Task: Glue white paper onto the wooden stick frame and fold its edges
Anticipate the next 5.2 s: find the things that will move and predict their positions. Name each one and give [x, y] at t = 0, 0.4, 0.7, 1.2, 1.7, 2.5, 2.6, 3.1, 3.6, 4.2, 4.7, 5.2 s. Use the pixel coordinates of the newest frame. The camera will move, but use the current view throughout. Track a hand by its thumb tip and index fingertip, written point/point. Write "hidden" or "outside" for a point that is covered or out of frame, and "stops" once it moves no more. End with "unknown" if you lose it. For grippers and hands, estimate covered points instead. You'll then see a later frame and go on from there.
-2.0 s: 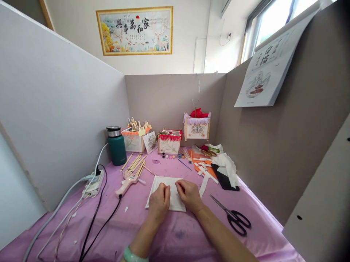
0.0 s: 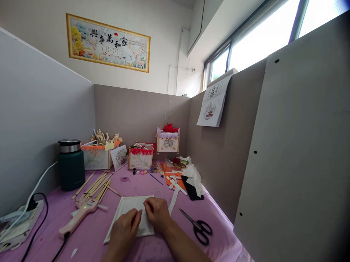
left hand: [141, 212]/[136, 224] [140, 212]/[143, 212] [136, 214]/[141, 214] [125, 210]/[125, 209] [121, 209]/[121, 198] [125, 206]/[125, 203] [127, 207]/[126, 203] [129, 207]/[129, 208] [129, 206]/[130, 206] [125, 214]/[127, 205] [129, 212]/[129, 206] [127, 207]/[125, 210]

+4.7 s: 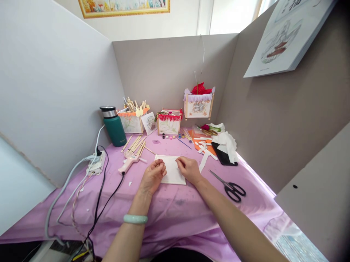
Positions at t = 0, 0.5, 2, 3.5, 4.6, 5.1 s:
left hand: [164, 166]/[162, 161] [161, 162]/[160, 164] [157, 159]/[162, 163] [159, 161]/[159, 159] [170, 167]/[168, 162] [169, 168]/[169, 163]
right hand: [178, 161]/[176, 163] [178, 161]/[176, 164] [178, 161]/[176, 163] [178, 161]/[175, 163] [172, 167]/[170, 168] [173, 168]/[171, 169]

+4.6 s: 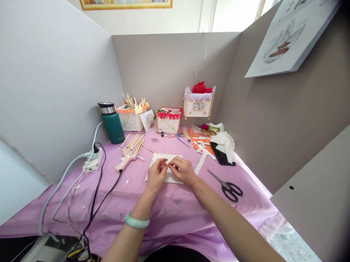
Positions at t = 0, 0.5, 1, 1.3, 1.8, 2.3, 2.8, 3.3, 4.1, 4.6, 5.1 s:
left hand: [168, 166]/[167, 161] [167, 166]/[167, 161] [167, 166]/[168, 161] [168, 166]/[168, 160] [166, 165]/[167, 161] [152, 184]/[154, 182] [135, 179]/[136, 180] [129, 182]/[133, 178] [163, 169]/[165, 166] [163, 169]/[164, 168] [146, 172]/[150, 173]
right hand: [170, 166]/[168, 167] [171, 166]/[169, 168] [172, 166]/[170, 167] [174, 163]/[173, 164] [173, 162]/[174, 164] [174, 160]/[176, 166] [174, 160]/[176, 164] [174, 160]/[176, 164] [165, 164]/[164, 169] [166, 165]/[164, 173] [163, 170]/[160, 173]

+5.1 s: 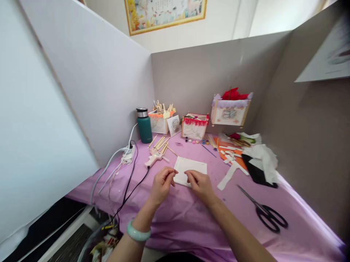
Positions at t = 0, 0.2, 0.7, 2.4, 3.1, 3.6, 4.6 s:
left hand: [172, 172]/[175, 173] [124, 175]/[130, 171] [114, 175]/[116, 172] [154, 223]/[152, 230] [156, 229]/[159, 233] unknown
right hand: [187, 173]/[184, 176] [185, 174]/[183, 176] [186, 174]/[183, 177] [183, 194]/[178, 199] [227, 246]/[219, 240] outside [197, 173]/[193, 174]

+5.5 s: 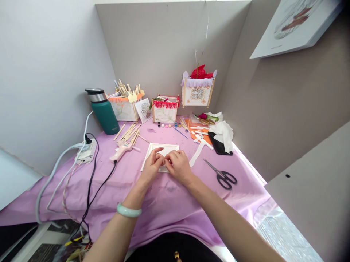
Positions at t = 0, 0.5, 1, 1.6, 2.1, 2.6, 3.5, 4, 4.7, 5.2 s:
left hand: [165, 157]/[164, 150] [163, 156]/[162, 148] [162, 155]/[162, 148] [159, 155]/[160, 147] [160, 159]/[160, 148] [160, 156]/[161, 148] [164, 159]/[164, 150] [158, 158]/[161, 149] [158, 158]/[161, 149] [163, 160]/[164, 150]

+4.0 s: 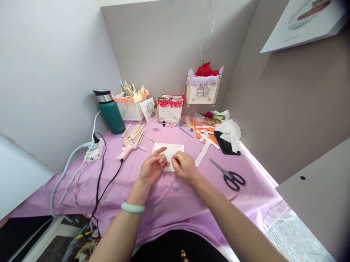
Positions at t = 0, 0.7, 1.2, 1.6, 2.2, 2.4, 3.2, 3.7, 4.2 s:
long white paper offcut strip: [203, 153] [203, 153] [203, 153] [203, 153] [203, 153] [203, 153] [203, 154] [226, 157] [222, 150]
left hand: [163, 157]/[167, 148] [163, 157]/[166, 149] [168, 159]/[169, 150] [169, 158]/[168, 150] [165, 155]/[167, 148] [168, 158]/[167, 149] [169, 157]/[170, 152] [168, 151]/[168, 146] [160, 143]/[162, 144]
right hand: [173, 160]/[173, 164] [172, 159]/[173, 165] [170, 160]/[168, 161] [170, 161]/[170, 163] [175, 158]/[174, 160] [174, 158]/[173, 162] [207, 153]/[204, 154] [222, 138]/[221, 139] [185, 147]/[184, 146]

